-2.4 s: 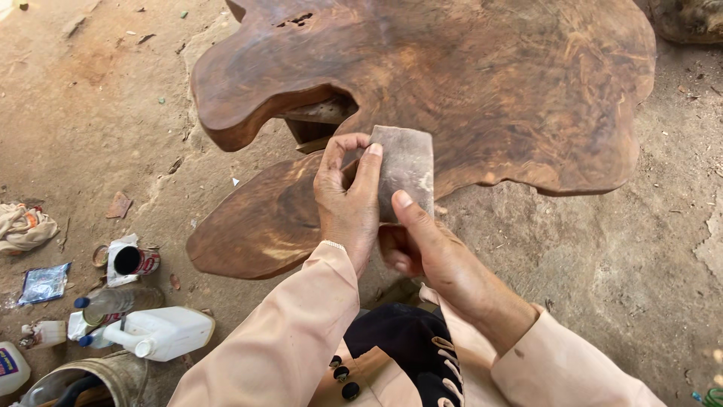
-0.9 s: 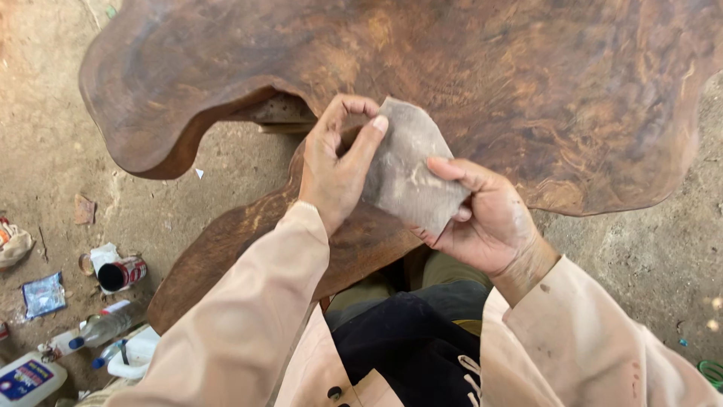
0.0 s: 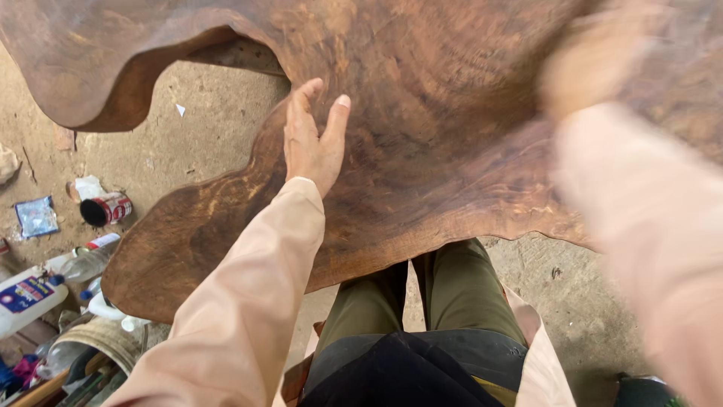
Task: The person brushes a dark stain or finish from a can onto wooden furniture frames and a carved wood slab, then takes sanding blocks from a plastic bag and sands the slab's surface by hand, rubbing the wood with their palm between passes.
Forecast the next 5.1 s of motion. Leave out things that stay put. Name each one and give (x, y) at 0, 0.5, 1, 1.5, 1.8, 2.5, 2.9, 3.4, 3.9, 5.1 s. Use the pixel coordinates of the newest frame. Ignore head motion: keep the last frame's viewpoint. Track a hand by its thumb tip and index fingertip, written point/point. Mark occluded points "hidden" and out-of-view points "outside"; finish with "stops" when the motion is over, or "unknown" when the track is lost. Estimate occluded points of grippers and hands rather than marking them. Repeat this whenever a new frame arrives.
folded gray sandpaper sheet: hidden hidden hidden (406, 136) (409, 162) (416, 220) (576, 104) (573, 172) (570, 233) hidden
left hand: (343, 101)/(319, 84) (368, 133)/(322, 94) (368, 147)/(326, 102) (360, 133)/(324, 106) (357, 129)/(323, 105) (354, 132)/(319, 107) (345, 176)/(305, 151) (276, 254)/(237, 237) (281, 247)/(233, 226) (262, 276)/(223, 258)
right hand: (582, 48)/outside (554, 36)/(566, 18) (602, 26)/(606, 30) (434, 133)/(395, 117) unknown

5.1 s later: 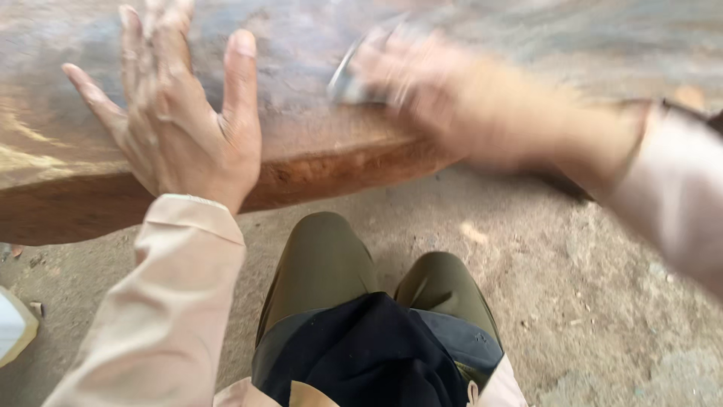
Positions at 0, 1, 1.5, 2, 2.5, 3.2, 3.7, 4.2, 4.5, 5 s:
folded gray sandpaper sheet: hidden (533, 67) (521, 119) (630, 128) (591, 86) outside (714, 19) outside (361, 66) outside
left hand: (241, 50)/(187, 2) (189, 60)/(178, 43) (170, 86)/(170, 67) (162, 99)/(165, 83) (157, 103)/(165, 95) (143, 121)/(166, 105) (145, 116)/(173, 97) (89, 97)/(98, 61) (65, 107)/(85, 68) (87, 119)/(115, 86)

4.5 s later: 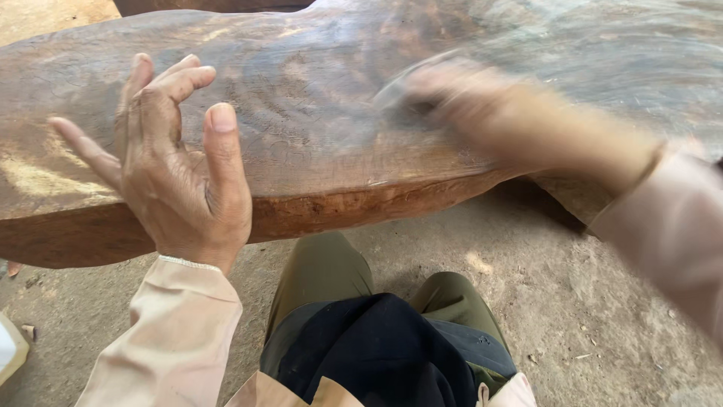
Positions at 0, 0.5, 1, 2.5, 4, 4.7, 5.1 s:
folded gray sandpaper sheet: (418, 85) (580, 22) (531, 54) (543, 141) (354, 164) (645, 109) (275, 151)
left hand: (216, 107)/(214, 77) (218, 119)/(226, 94) (210, 127)/(219, 106) (136, 124)/(151, 87) (125, 129)/(135, 92) (126, 135)/(139, 91) (74, 117)/(103, 85)
right hand: (469, 100)/(454, 105) (557, 54)/(569, 55) (552, 60)/(562, 52) (500, 173)/(489, 138) (374, 174)/(364, 135) (553, 134)/(541, 119) (341, 166)/(320, 147)

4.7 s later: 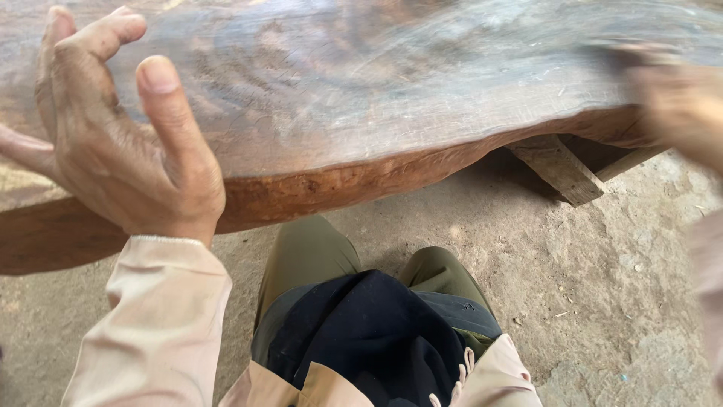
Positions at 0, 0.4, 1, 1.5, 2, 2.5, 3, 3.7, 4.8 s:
folded gray sandpaper sheet: (633, 57) (288, 111) outside (506, 16) (486, 30) (597, 68) (680, 103) (577, 40) (339, 65)
left hand: (151, 85)/(150, 42) (89, 66)/(107, 37) outside outside (349, 81)/(304, 4) (450, 159)/(414, 62) (434, 175)/(409, 68) (440, 135)/(358, 6) (378, 72)/outside
right hand: (549, 87)/(534, 74) (358, 122)/(332, 106) (427, 16)/(424, 17) (496, 51)/(484, 36) (496, 56)/(478, 42) (643, 83)/(611, 78) (627, 122)/(625, 115) (571, 56)/(569, 69) (373, 118)/(356, 103)

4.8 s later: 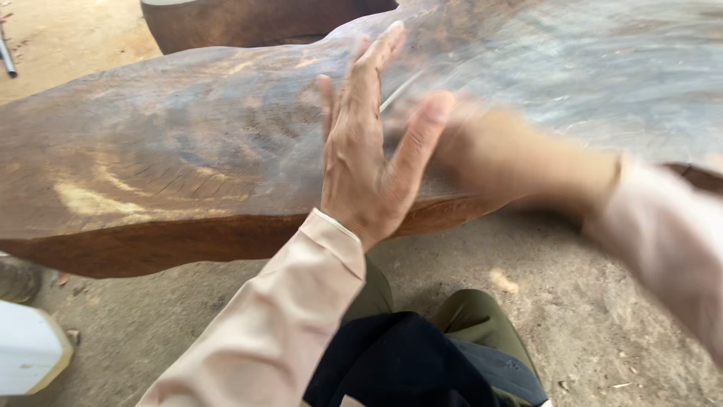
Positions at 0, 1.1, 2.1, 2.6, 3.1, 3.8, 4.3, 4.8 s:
folded gray sandpaper sheet: (409, 102) (329, 212) (329, 69) hidden hidden (191, 137) (106, 188) (82, 184)
left hand: (454, 109)/(403, 31) (267, 150)/(279, 147) (83, 170)/(85, 166) outside outside (6, 151)/outside outside outside
right hand: (439, 149)/(422, 135) (336, 169)/(287, 176) (346, 79)/(333, 70) (341, 64)/(346, 66) (343, 50)/(364, 66) (206, 132)/(196, 100) (127, 174)/(94, 143) (116, 196)/(72, 179)

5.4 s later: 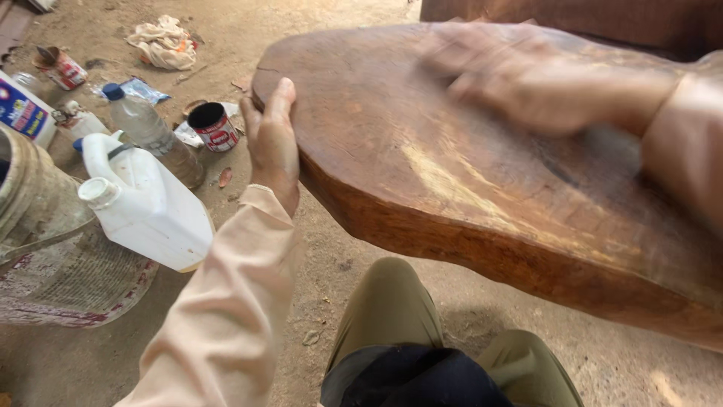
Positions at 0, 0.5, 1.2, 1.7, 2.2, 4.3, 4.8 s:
folded gray sandpaper sheet: (452, 59) (533, 53) (686, 44) (693, 50) (701, 57) (616, 93) (629, 163)
left hand: (286, 84)/(273, 75) (285, 81)/(269, 74) (280, 81)/(256, 79) (281, 80)/(252, 69) (384, 79)/(329, 21) (356, 74)/(328, 40) (363, 67)/(340, 41)
right hand: (459, 98)/(432, 57) (536, 90)/(514, 48) (640, 70)/(629, 53) unknown

